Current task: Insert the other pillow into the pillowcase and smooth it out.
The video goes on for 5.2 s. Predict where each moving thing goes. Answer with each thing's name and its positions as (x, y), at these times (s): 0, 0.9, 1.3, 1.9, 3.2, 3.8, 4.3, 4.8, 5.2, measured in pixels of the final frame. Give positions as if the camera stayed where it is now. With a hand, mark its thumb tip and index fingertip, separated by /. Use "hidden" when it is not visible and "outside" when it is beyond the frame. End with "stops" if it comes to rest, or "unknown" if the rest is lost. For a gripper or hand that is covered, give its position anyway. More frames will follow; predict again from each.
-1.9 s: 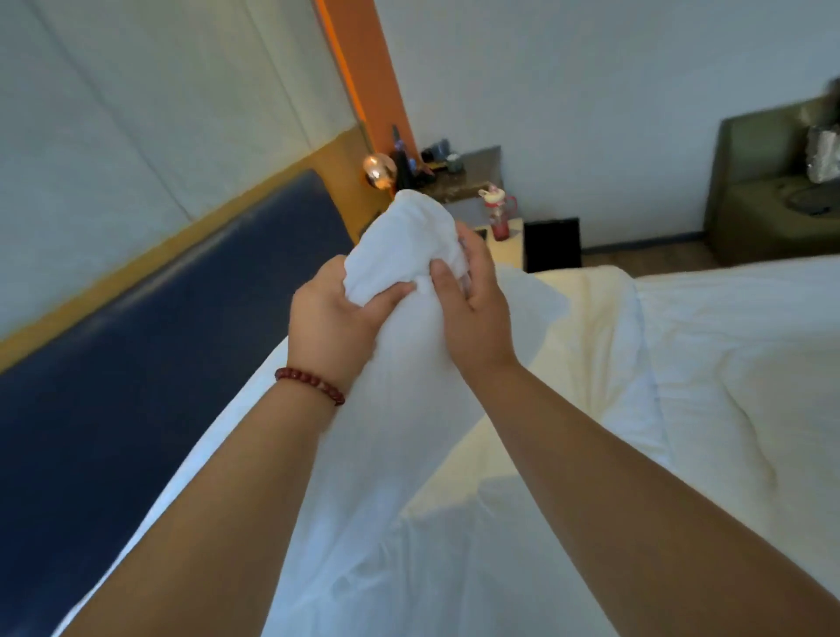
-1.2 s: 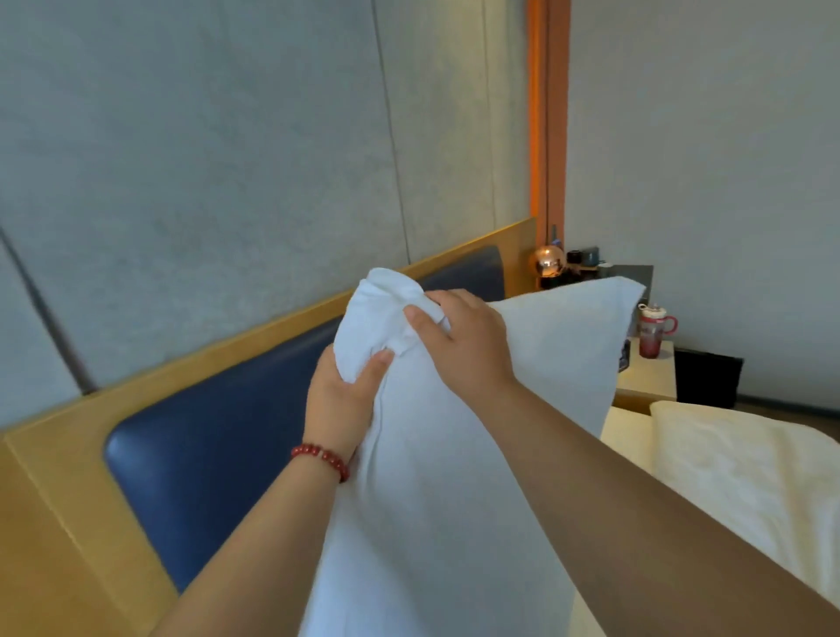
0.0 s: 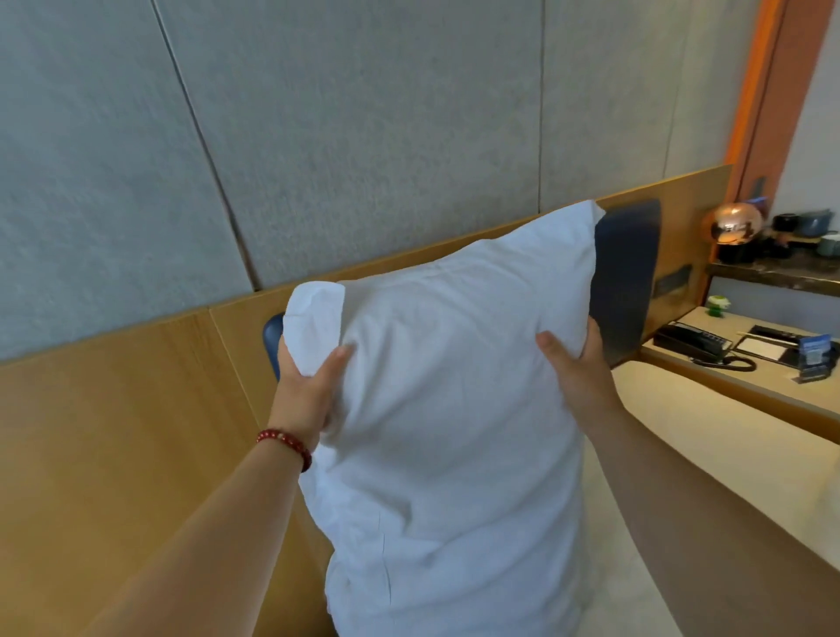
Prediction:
white pillow: (453, 433) (490, 429) (483, 375) (526, 332) (617, 337) (624, 333) (624, 314) (653, 278) (623, 296)
left hand: (348, 334)/(311, 309) (389, 316)/(343, 303) (427, 256)/(403, 249) (489, 210)/(473, 202) (581, 262)/(560, 249) (598, 239)/(568, 230) (598, 235)/(568, 237) (596, 207)/(574, 216) (584, 241)/(565, 240)
right hand: (541, 325)/(575, 309) (566, 294)/(595, 304) (578, 257)/(633, 265) (645, 238)/(714, 250) (696, 281)/(728, 300) (723, 261)/(759, 272) (723, 252)/(760, 257) (736, 190)/(774, 190) (669, 242)/(703, 249)

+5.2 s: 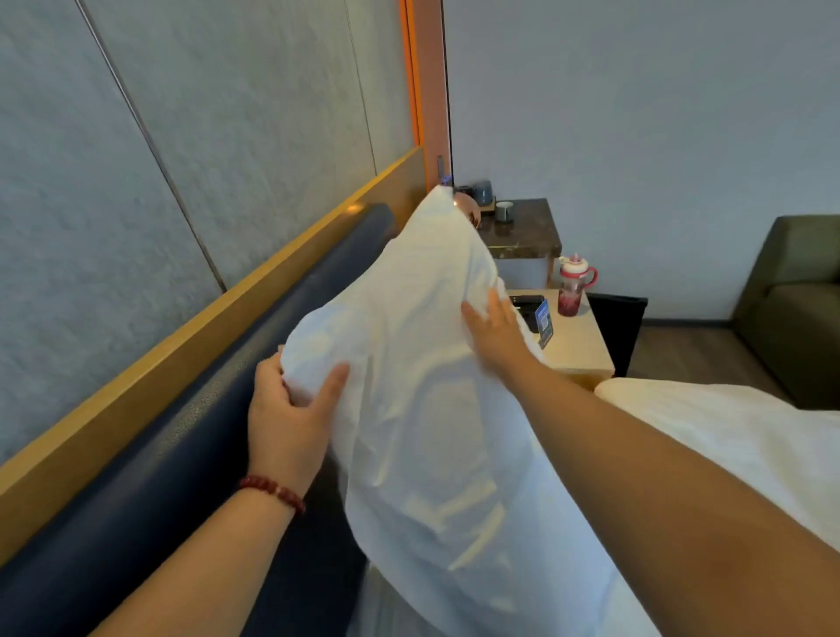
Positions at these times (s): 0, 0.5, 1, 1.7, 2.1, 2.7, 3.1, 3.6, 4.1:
white pillow: (440, 420) (442, 442) (448, 453) (489, 482) (478, 481) (481, 480) (478, 481) (481, 488) (484, 499)
left hand: (343, 362)/(301, 356) (458, 355)/(435, 332) (457, 447)/(450, 400) (504, 494)/(484, 454) (543, 510)/(530, 471) (537, 506)/(525, 472) (534, 514)/(523, 480) (536, 517)/(527, 484) (475, 568)/(468, 555)
right hand: (457, 298)/(487, 287) (452, 436)/(460, 411) (563, 534)/(599, 574) (627, 510)/(683, 513) (582, 513)/(608, 491) (559, 492)/(571, 465) (557, 495)/(570, 472) (556, 498)/(569, 475) (558, 500)/(573, 480)

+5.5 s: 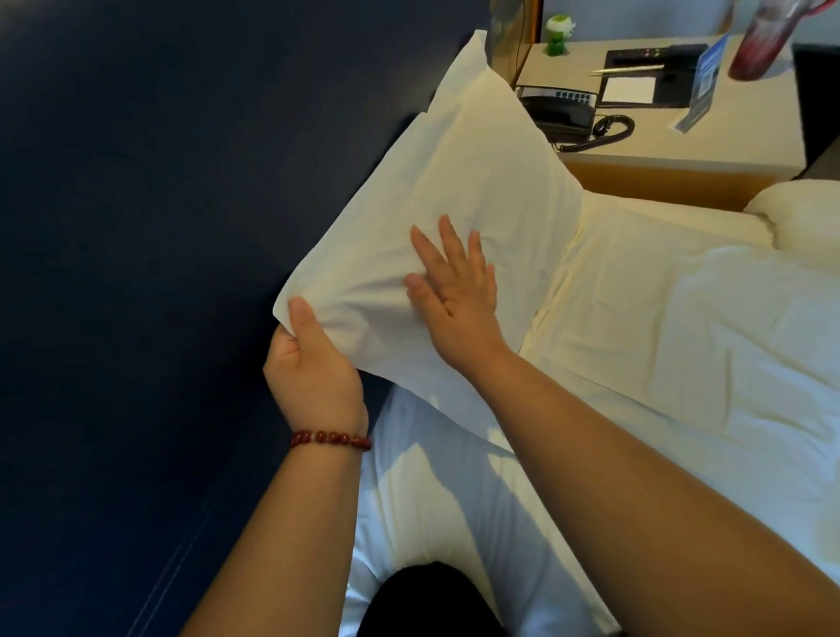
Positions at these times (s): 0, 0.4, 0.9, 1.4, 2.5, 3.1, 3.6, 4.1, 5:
white pillow: (545, 296) (558, 301) (524, 315) (525, 319) (482, 333) (489, 332) (499, 325) (487, 326) (501, 317)
left hand: (290, 295)/(325, 294) (369, 316)/(428, 359) (512, 161)/(445, 132) (510, 159)/(445, 158) (671, 273)/(638, 234) (675, 274)/(643, 239) (729, 300)/(695, 258) (715, 354)/(696, 305) (620, 397)/(601, 345)
right hand: (416, 272)/(417, 227) (486, 227)/(481, 200) (664, 253)/(672, 230) (795, 282)/outside outside/(839, 277) outside/(814, 335) outside/(814, 369) (802, 358)/(782, 373) (665, 408)/(694, 379)

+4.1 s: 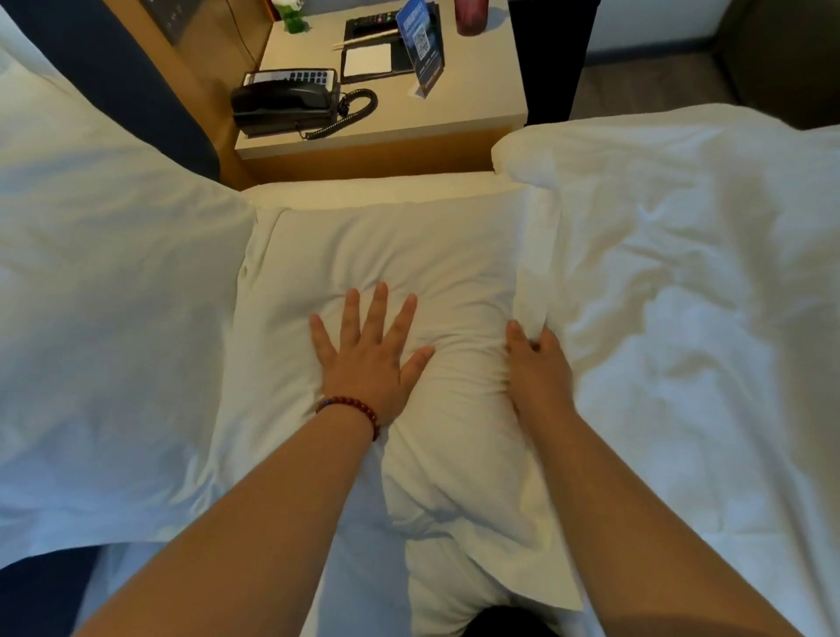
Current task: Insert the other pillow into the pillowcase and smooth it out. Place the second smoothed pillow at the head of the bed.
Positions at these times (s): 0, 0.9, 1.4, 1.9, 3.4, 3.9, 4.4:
white pillow: (256, 361) (188, 378) (200, 356) (213, 333) stops
left hand: (425, 345)/(404, 294) (322, 435)/(305, 374) (317, 437)/(311, 386) (382, 620)/(372, 544) outside outside unknown
right hand: (510, 322)/(510, 337) (369, 432)/(399, 385) (372, 421)/(397, 376) (406, 632)/(437, 568) outside unknown

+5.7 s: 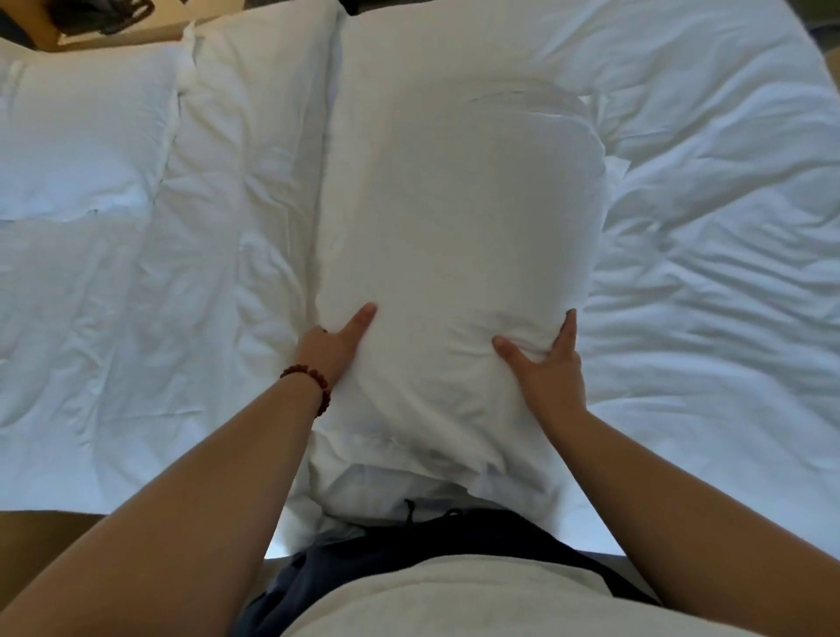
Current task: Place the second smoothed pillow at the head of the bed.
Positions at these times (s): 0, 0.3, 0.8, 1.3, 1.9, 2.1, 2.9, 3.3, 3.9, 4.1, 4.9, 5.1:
white pillow: (459, 282) (428, 287) (166, 328) outside outside outside outside outside outside outside outside outside
left hand: (371, 297)/(347, 327) (312, 250)/(294, 269) outside outside outside outside outside outside outside outside outside outside
right hand: (495, 334)/(573, 306) (487, 282)/(559, 245) (154, 277)/(242, 212) outside outside outside outside outside outside/(68, 287) outside/(72, 302) outside/(1, 224) outside/(25, 229)

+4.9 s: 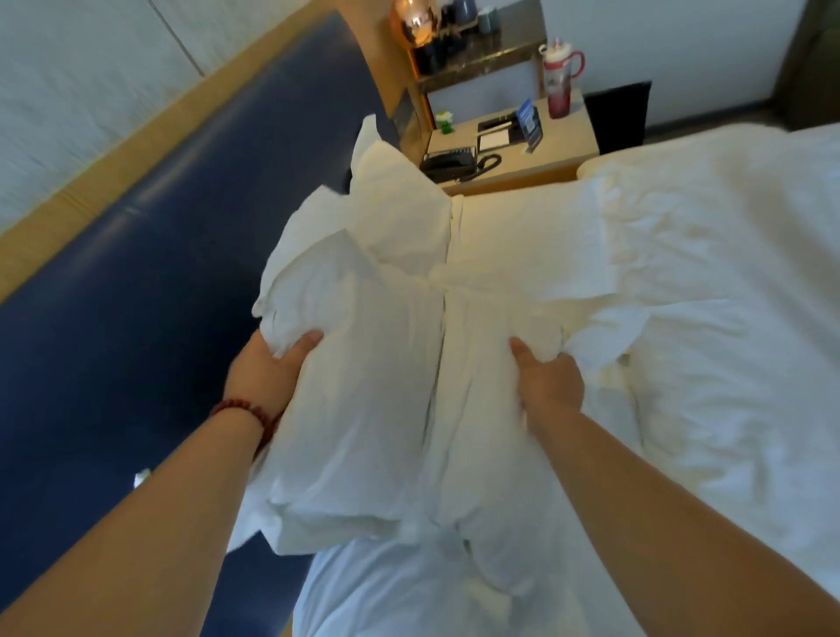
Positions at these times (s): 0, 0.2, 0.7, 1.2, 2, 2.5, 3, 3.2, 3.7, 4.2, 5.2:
white pillow: (413, 401) (438, 433) (447, 416) (425, 423) (355, 440) (388, 449) (400, 447) (401, 451) (399, 453) (398, 454) (409, 427)
left hand: (319, 329)/(294, 316) (314, 383)/(288, 391) (339, 342)/(309, 349) (279, 403)/(274, 431) (117, 507)/(141, 480) (229, 529)/(248, 534) (205, 556)/(215, 552) (158, 581)/(168, 578) (166, 584)/(176, 566) (109, 606)/(125, 610) (421, 564)/(412, 569)
right hand: (517, 334)/(551, 358) (528, 350)/(567, 364) (568, 357)/(615, 367) (444, 380)/(480, 358) (325, 458)/(346, 399) (364, 512)/(373, 522) (410, 540)/(428, 528) (422, 554)/(425, 542) (331, 549)/(340, 541) (350, 564)/(352, 559) (547, 559)/(559, 586)

